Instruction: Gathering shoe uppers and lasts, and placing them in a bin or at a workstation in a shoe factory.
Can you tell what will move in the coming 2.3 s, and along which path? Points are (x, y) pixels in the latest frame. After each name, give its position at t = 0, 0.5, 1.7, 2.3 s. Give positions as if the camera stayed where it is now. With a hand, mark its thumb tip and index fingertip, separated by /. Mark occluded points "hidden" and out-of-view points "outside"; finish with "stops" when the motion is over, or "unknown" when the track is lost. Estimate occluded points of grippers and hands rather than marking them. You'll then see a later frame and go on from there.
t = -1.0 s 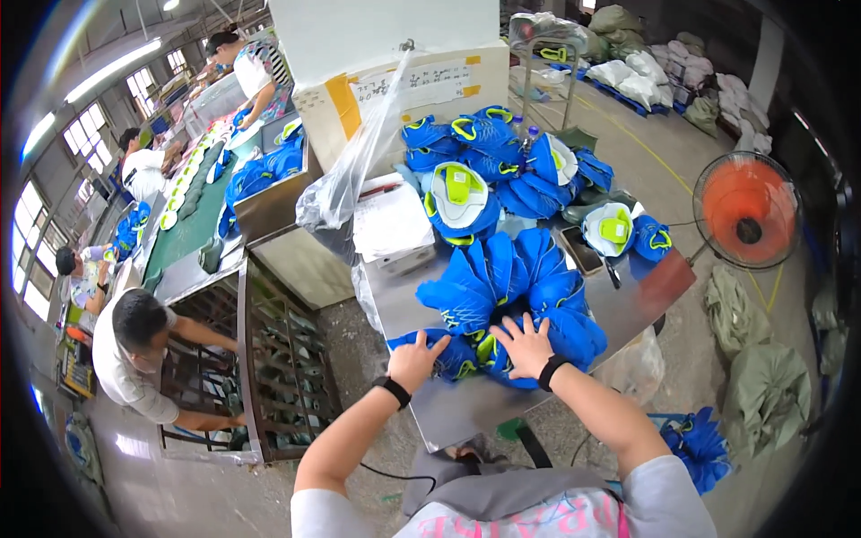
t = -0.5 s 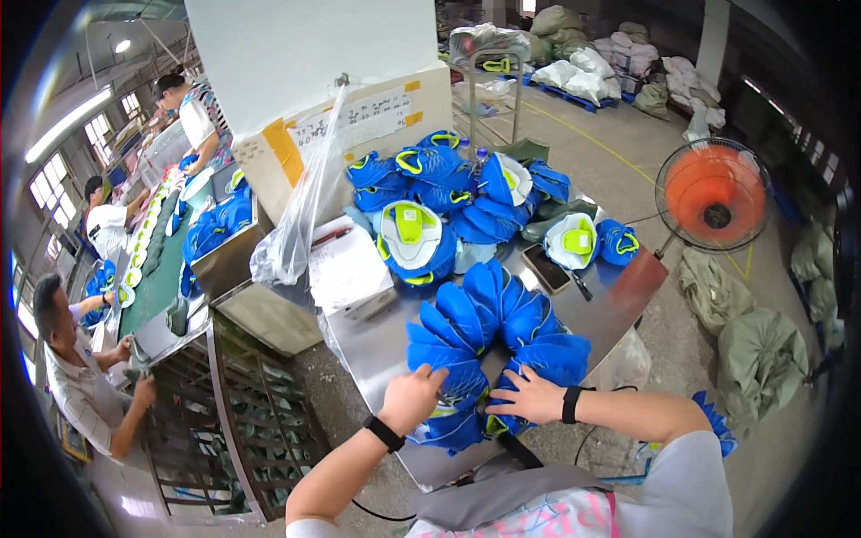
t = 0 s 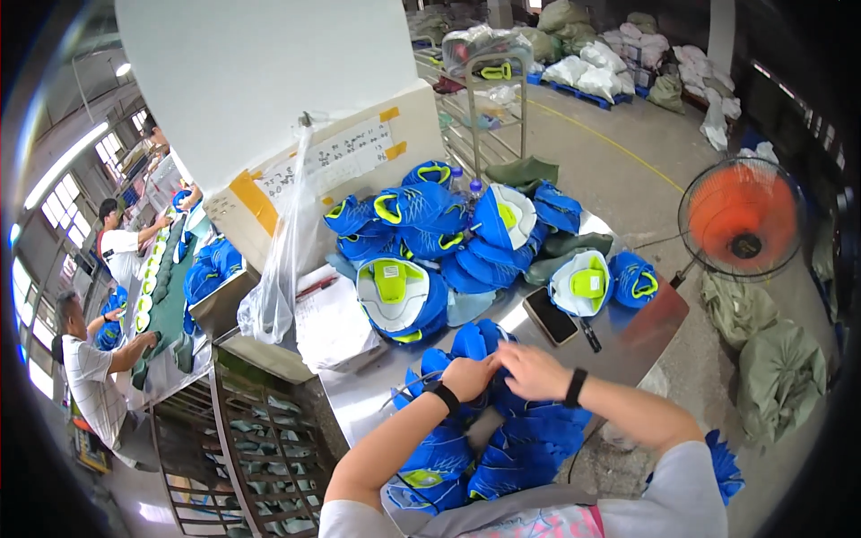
left hand: (486, 373)/(497, 359) (492, 380)/(498, 374) (437, 410)/(437, 408) (453, 412)/(448, 413)
right hand: (511, 373)/(502, 359) (514, 370)/(511, 342) (477, 402)/(478, 397) (509, 396)/(524, 397)

